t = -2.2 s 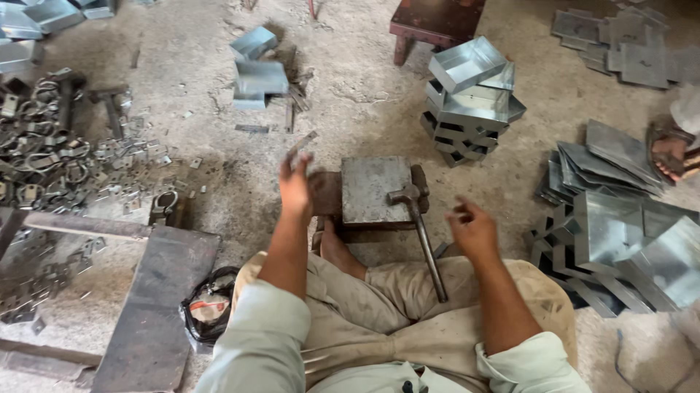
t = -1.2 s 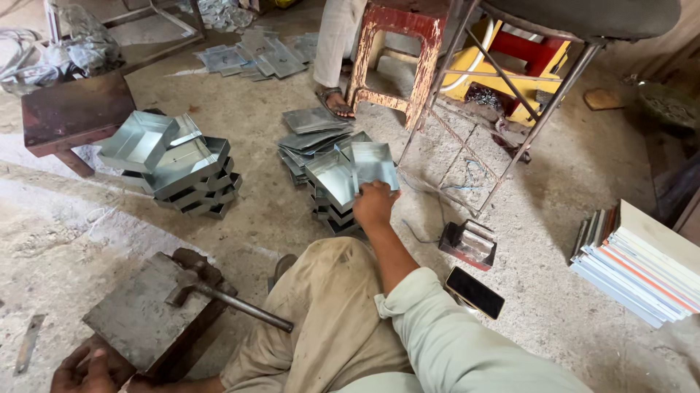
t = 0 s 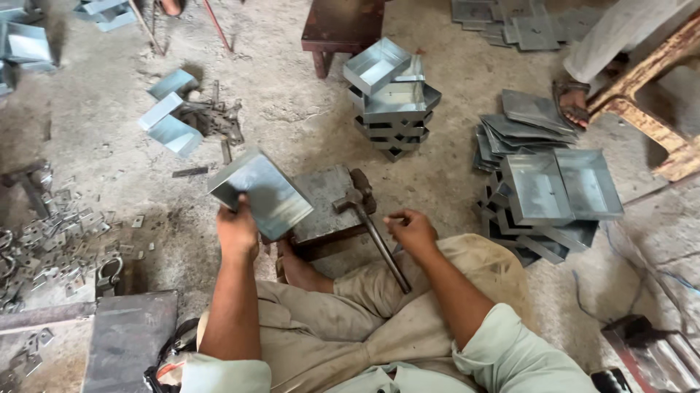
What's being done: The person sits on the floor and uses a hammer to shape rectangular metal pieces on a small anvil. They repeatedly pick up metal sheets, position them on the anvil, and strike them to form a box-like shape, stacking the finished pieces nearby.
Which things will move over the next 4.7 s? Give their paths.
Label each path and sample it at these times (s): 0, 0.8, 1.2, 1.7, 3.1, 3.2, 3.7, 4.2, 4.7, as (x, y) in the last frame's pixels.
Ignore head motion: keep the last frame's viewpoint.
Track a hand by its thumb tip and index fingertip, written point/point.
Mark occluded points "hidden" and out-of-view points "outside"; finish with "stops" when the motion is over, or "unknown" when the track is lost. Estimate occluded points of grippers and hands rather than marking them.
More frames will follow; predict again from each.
ball-peen hammer: (367, 224) (451, 147) (363, 181) (366, 203) (395, 222) (391, 217) (383, 219) (382, 218) (375, 195)
galvanized sheet metal box: (260, 195) (296, 208) (293, 207) (293, 211) (314, 203) (315, 205) (301, 204) stops
left hand: (243, 197)/(245, 194) (299, 206)/(305, 195) (295, 205)/(303, 197) (294, 205)/(300, 189) (302, 200)/(288, 195) (302, 203)/(290, 207) (317, 203)/(301, 175) (277, 203)/(289, 183) (302, 204)/(308, 191)
right hand: (386, 221)/(389, 218) (427, 186)/(446, 168) (374, 208)/(376, 192) (378, 221)/(382, 205) (395, 236)/(398, 223) (389, 236)/(394, 223) (381, 232)/(386, 222) (380, 233)/(387, 222) (385, 221)/(390, 197)

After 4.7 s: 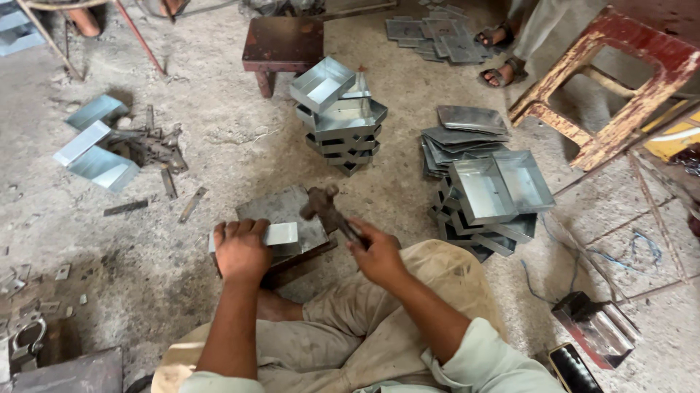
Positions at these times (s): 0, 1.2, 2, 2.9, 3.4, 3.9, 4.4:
ball-peen hammer: (336, 218) (323, 217) (249, 238) (270, 246) (303, 228) (327, 239) (326, 230)
galvanized sheet metal box: (258, 239) (277, 245) (322, 216) (323, 213) (307, 221) (283, 257) (274, 252)
left hand: (260, 237)/(265, 223) (266, 256)/(262, 233) (283, 236)/(268, 223) (283, 235)/(270, 222) (273, 236)/(263, 231) (250, 247)/(254, 241) (283, 289)/(246, 234)
right hand: (349, 244)/(351, 218) (345, 238)/(344, 214) (304, 243)/(286, 221) (314, 252)/(302, 234) (333, 246)/(333, 224) (343, 264)/(343, 241) (343, 253)/(344, 226)

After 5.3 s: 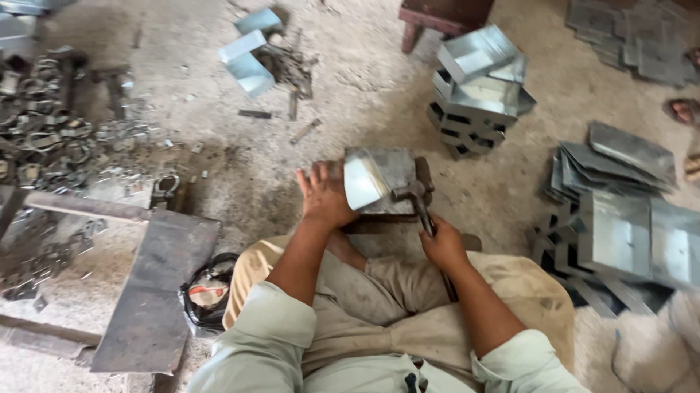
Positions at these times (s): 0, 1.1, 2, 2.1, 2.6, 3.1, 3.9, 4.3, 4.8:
ball-peen hammer: (421, 210) (419, 221) (419, 221) (419, 221) (414, 201) (508, 168) (423, 186) (420, 188) (485, 160)
galvanized sheet metal box: (360, 182) (275, 68) stops
galvanized sheet metal box: (616, 234) (616, 234) (565, 211) (517, 184) (320, 157) (356, 183) (356, 184) (354, 186) (381, 178)
left hand: (360, 215)/(339, 159) (342, 197)/(326, 168) (363, 187)/(353, 177) (385, 190)/(379, 185) (305, 171)/(301, 154) (364, 182)/(371, 174) (361, 182)/(367, 175) (359, 187)/(366, 174) (355, 188)/(348, 171)
right hand: (420, 231)/(426, 209) (566, 215)/(601, 206) (548, 228)/(566, 224) (515, 221)/(519, 218) (407, 221)/(422, 198) (489, 198)/(523, 169) (430, 200)/(439, 176) (424, 207)/(432, 184) (474, 183)/(497, 160)

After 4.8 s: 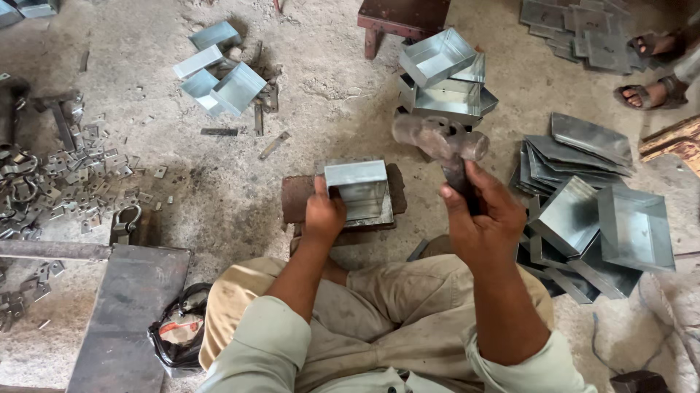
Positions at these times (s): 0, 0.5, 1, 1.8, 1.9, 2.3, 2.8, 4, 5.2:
ball-peen hammer: (453, 166) (356, 178) (445, 203) (428, 208) (425, 203) (503, 174) (433, 175) (414, 203) (396, 208)
galvanized sheet metal box: (357, 189) (363, 189) (357, 205) (330, 185) (334, 181) (340, 192) (339, 193) (343, 194) (334, 220)
left hand: (333, 199)/(324, 183) (341, 193)/(330, 179) (338, 194)/(324, 176) (311, 177)/(319, 158) (324, 180)/(335, 161) (338, 187)/(348, 175) (338, 191)/(348, 179) (347, 227)/(334, 168) (338, 217)/(325, 200)
right hand: (444, 189)/(463, 166) (367, 198)/(368, 173) (439, 210)/(445, 203) (419, 214)/(425, 208) (417, 215)/(424, 206) (480, 205)/(505, 189) (430, 199)/(441, 184) (416, 219)/(422, 203) (397, 221)/(405, 206)

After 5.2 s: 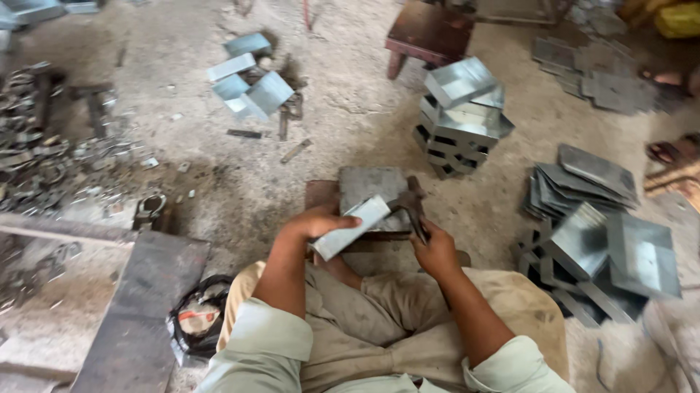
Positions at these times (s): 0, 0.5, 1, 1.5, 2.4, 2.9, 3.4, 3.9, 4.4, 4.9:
ball-peen hammer: (415, 217) (410, 223) (412, 234) (412, 234) (412, 234) (412, 234) (409, 223) (512, 184) (464, 179) (413, 201)
galvanized sheet metal box: (350, 227) (308, 121) (254, 113) stops
galvanized sheet metal box: (643, 255) (643, 255) (643, 255) (643, 255) (626, 238) (483, 171) (335, 181) (344, 202) stops
left hand: (357, 224)/(342, 207) (299, 142)/(299, 105) (318, 202)/(311, 191) (330, 197)/(322, 191) (320, 185)/(312, 181) (390, 203)/(390, 197) (313, 179)/(299, 155) (347, 195)/(354, 190) stops
right hand: (412, 232)/(419, 218) (407, 237)/(415, 218) (471, 221)/(486, 203) (553, 278)/(577, 274) (602, 255)/(610, 251) (487, 214)/(488, 207) (405, 236)/(413, 218) (486, 208)/(517, 189) (455, 210)/(466, 197) (419, 218)/(425, 201)

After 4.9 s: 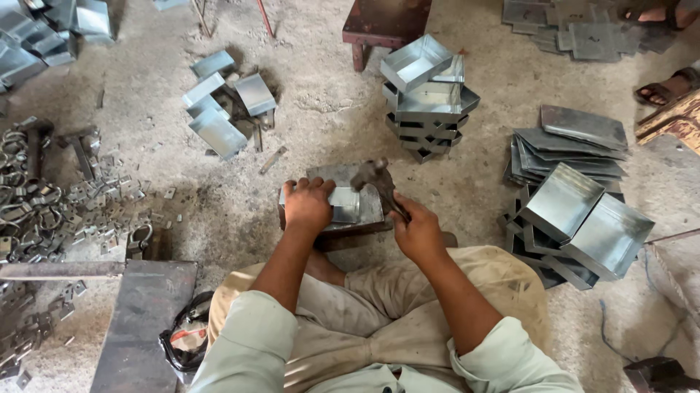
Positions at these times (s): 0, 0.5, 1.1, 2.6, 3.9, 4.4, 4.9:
ball-peen hammer: (386, 194) (393, 207) (396, 205) (537, 149) (399, 212) (407, 206) (425, 196)
galvanized sheet metal box: (323, 203) (330, 201) (328, 201) (325, 201) (335, 205) stops
left hand: (323, 201)/(331, 189) (339, 208)/(320, 178) (351, 223)/(324, 180) (331, 197)/(334, 190) (344, 203)/(327, 179) (340, 245)/(332, 187) (336, 240)/(324, 187)
right hand: (392, 210)/(397, 192) (401, 226)/(403, 206) (403, 224)/(406, 204) (506, 189)/(525, 184) (405, 231)/(408, 213) (415, 229)/(419, 214) (430, 220)/(436, 205)

